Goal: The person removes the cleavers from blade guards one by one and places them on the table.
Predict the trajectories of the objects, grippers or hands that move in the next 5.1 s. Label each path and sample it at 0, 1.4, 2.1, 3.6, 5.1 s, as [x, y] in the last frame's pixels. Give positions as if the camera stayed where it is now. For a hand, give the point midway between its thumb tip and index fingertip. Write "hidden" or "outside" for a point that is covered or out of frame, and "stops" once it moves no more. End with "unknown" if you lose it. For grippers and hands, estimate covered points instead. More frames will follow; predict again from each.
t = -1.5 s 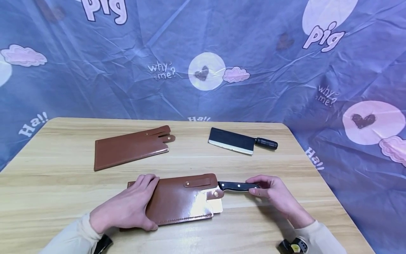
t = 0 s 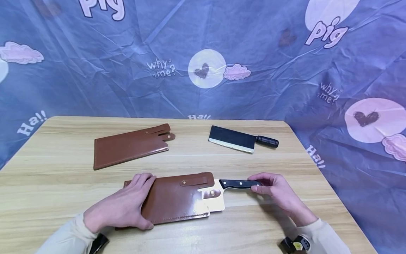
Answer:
silver cleaver with black riveted handle: [217, 198] [218, 196] [220, 195] [220, 191] [223, 189]
brown leather blade guard: [170, 199] [169, 200] [167, 199] [163, 197] [158, 198]
left hand: [157, 201] [156, 203] [154, 202] [151, 200] [147, 201]
right hand: [256, 185] [257, 186] [260, 186] [263, 182] [266, 180]

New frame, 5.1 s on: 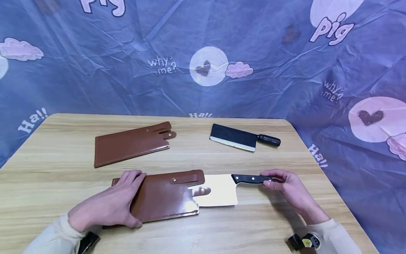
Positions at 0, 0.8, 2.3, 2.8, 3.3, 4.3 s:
silver cleaver with black riveted handle: [224, 188] [227, 187] [234, 177] [245, 168] [248, 170] [244, 173]
brown leather blade guard: [159, 197] [157, 197] [147, 192] [141, 190] [135, 188] [128, 188]
left hand: [148, 200] [146, 201] [137, 195] [133, 196] [126, 193] [119, 194]
right hand: [268, 180] [271, 180] [282, 175] [295, 173] [298, 175] [293, 177]

